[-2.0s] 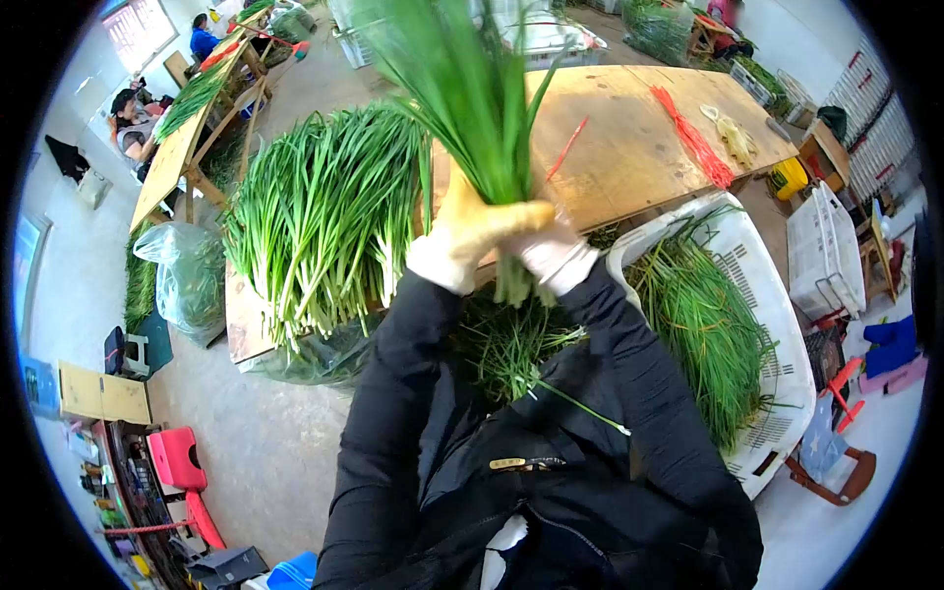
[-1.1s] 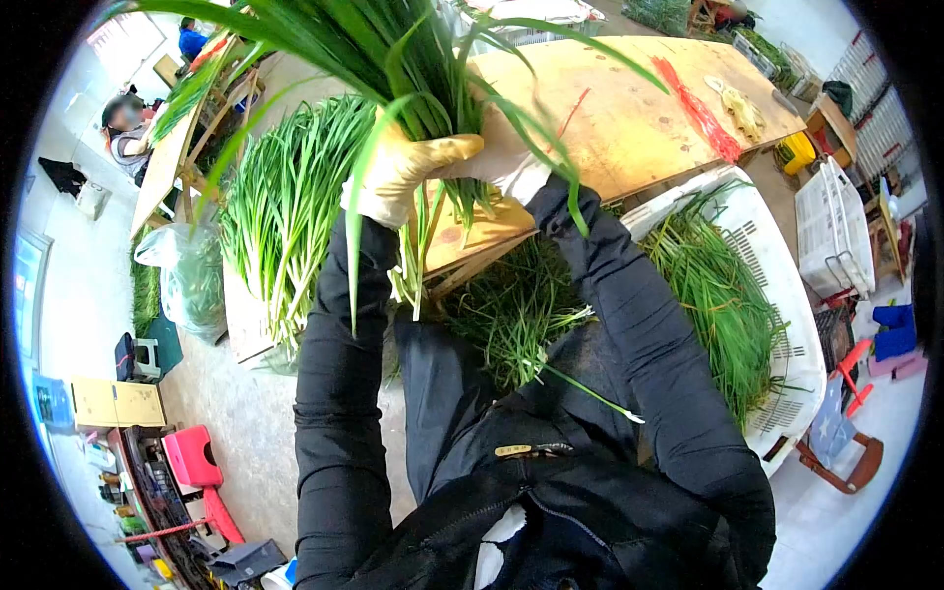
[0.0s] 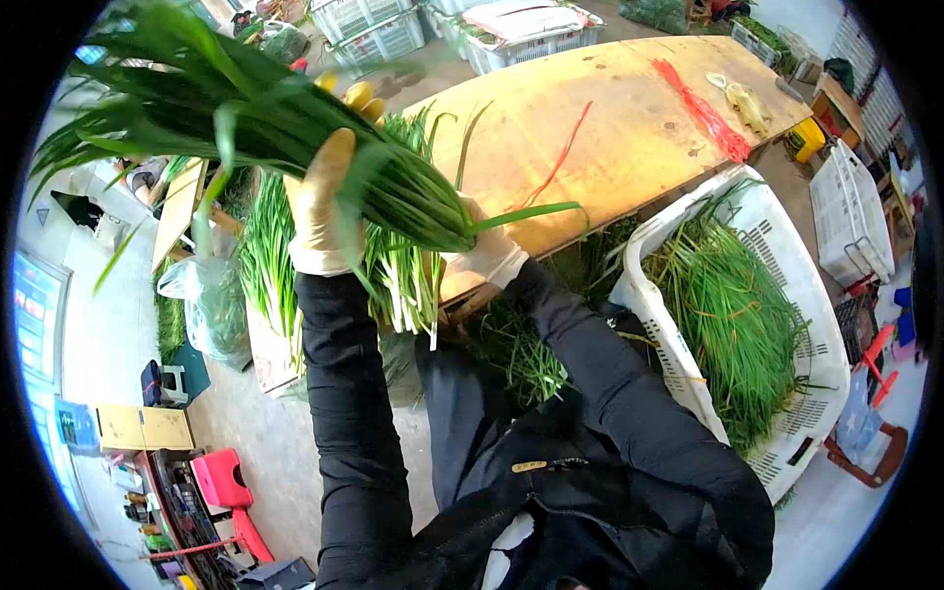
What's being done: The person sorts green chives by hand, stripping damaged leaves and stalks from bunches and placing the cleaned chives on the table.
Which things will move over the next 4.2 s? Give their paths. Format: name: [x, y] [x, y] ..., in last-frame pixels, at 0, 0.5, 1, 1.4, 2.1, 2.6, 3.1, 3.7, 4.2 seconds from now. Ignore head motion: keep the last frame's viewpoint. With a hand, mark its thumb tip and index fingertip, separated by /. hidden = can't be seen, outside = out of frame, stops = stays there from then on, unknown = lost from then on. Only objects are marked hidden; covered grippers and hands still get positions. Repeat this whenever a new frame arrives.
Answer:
bunch of green chives: [302, 136] [408, 123] [676, 139] [687, 151] [555, 160] [431, 178] [440, 168] [552, 146] [542, 113]
single red tie string: [562, 156] [562, 156] [572, 148] [601, 166] stops
left hand: [349, 129]/[337, 93] [336, 16]/[353, 19] [546, 198]/[549, 170] [656, 260]/[647, 207] [599, 189]/[621, 170] [448, 167]/[467, 130] [490, 150]/[488, 141] [502, 54]/[513, 62] [501, 119]/[491, 118]
right hand: [442, 238]/[433, 213] [488, 267]/[485, 226] [684, 210]/[659, 216] [675, 218]/[656, 211] [624, 306]/[644, 251] [663, 343]/[656, 318] [587, 357]/[627, 263] [624, 269]/[603, 240] [578, 185]/[578, 186]

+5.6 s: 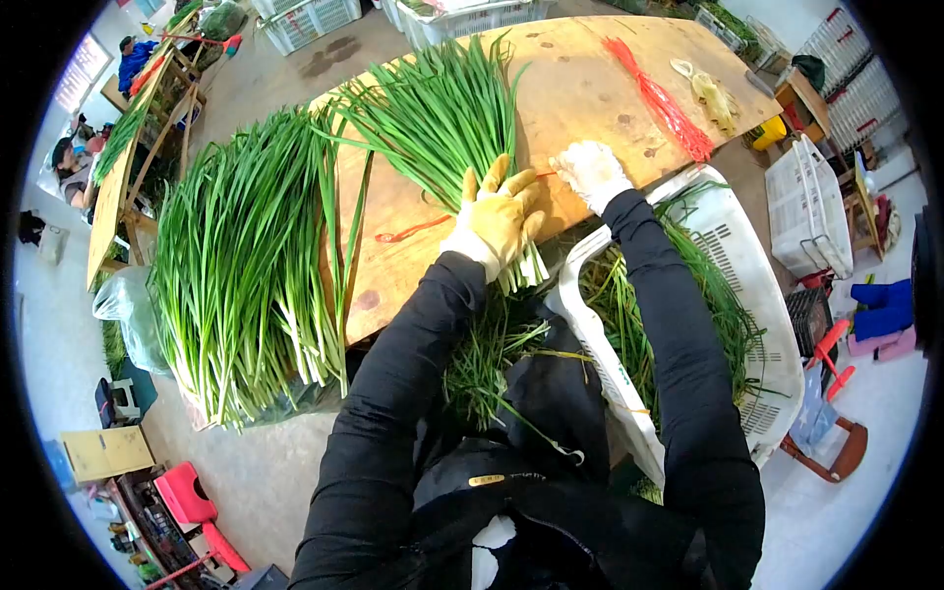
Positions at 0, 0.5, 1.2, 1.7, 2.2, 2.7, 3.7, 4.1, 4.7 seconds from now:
bunch of green chives: [450, 147] [464, 161] [460, 164] [465, 169] [456, 149] stops
bunch of green chives: hidden hidden hidden hidden hidden hidden hidden [275, 254] [296, 232]
left hand: [537, 218]/[536, 185] [430, 191]/[434, 171] [508, 239]/[501, 245] [485, 256]/[473, 267] [441, 250]/[433, 256] [465, 230]/[453, 208] [265, 327]/[213, 293] [242, 343]/[178, 300] [274, 331]/[268, 321]
right hand: [564, 171]/[561, 166] [560, 173]/[562, 169] [507, 226]/[529, 215] [525, 252]/[544, 236] [505, 316]/[512, 329] [519, 292]/[523, 308] [374, 282]/[371, 280] [284, 349]/[300, 259] [320, 308]/[346, 221]

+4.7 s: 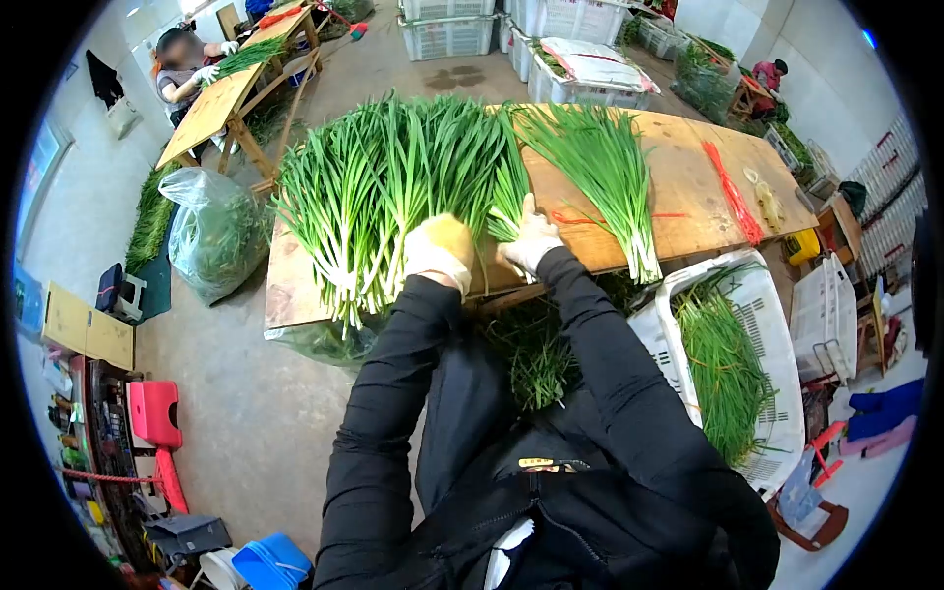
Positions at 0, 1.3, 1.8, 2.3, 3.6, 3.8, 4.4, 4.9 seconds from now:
bunch of green chives: [499, 184] [666, 27] [539, 186] [591, 107] [452, 87] [467, 106] [498, 173] [527, 189]
left hand: [462, 245]/[455, 237] [562, 281]/[531, 205] [583, 210]/[581, 188] [632, 192]/[613, 142] [542, 122]/[527, 95] [561, 130]/[524, 77] [418, 94]/[372, 109] [567, 289]/[543, 248]
right hand: [495, 249]/[536, 195] [721, 87]/[710, 13] [565, 314]/[624, 237] [557, 197]/[562, 131] [505, 238]/[507, 203] [509, 248]/[518, 213] [513, 271]/[505, 276] [535, 297]/[525, 270]

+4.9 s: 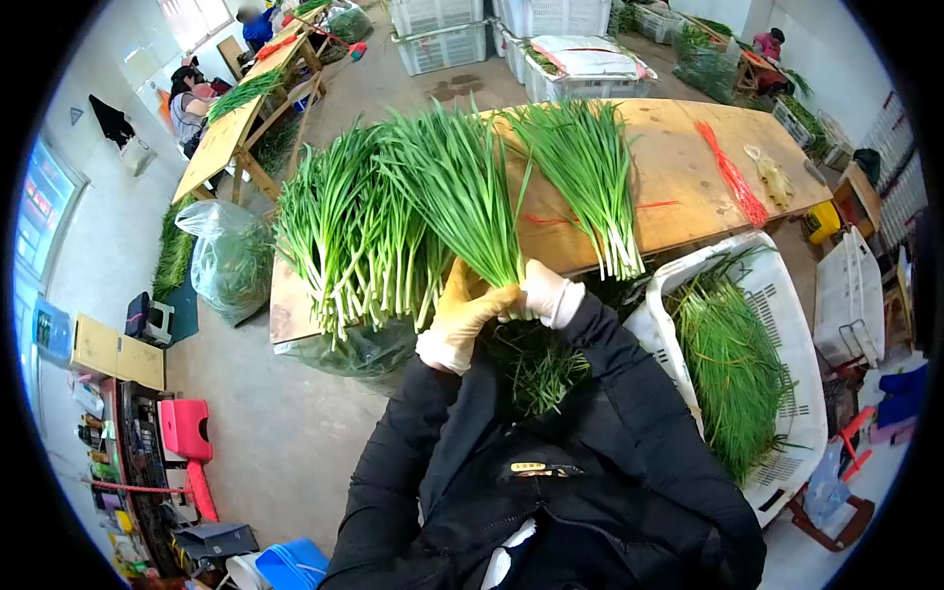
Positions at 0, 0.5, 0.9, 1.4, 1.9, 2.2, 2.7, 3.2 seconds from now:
bunch of green chives: [472, 199] [504, 209] [575, 145] [584, 164] [584, 190] [586, 190] [589, 191] [591, 183]
left hand: [514, 294]/[494, 255] [557, 243]/[543, 213] [558, 131]/[524, 137] [600, 202]/[551, 159] [579, 191]/[564, 163] [585, 189]/[563, 162] [606, 212]/[571, 161] [607, 213]/[631, 208]
right hand: [492, 303]/[485, 277] [565, 340]/[580, 280] [586, 233]/[604, 206] [604, 258]/[633, 216] [643, 219]/[653, 201] [596, 363]/[601, 351] [610, 304]/[611, 311] [636, 253]/[638, 224]

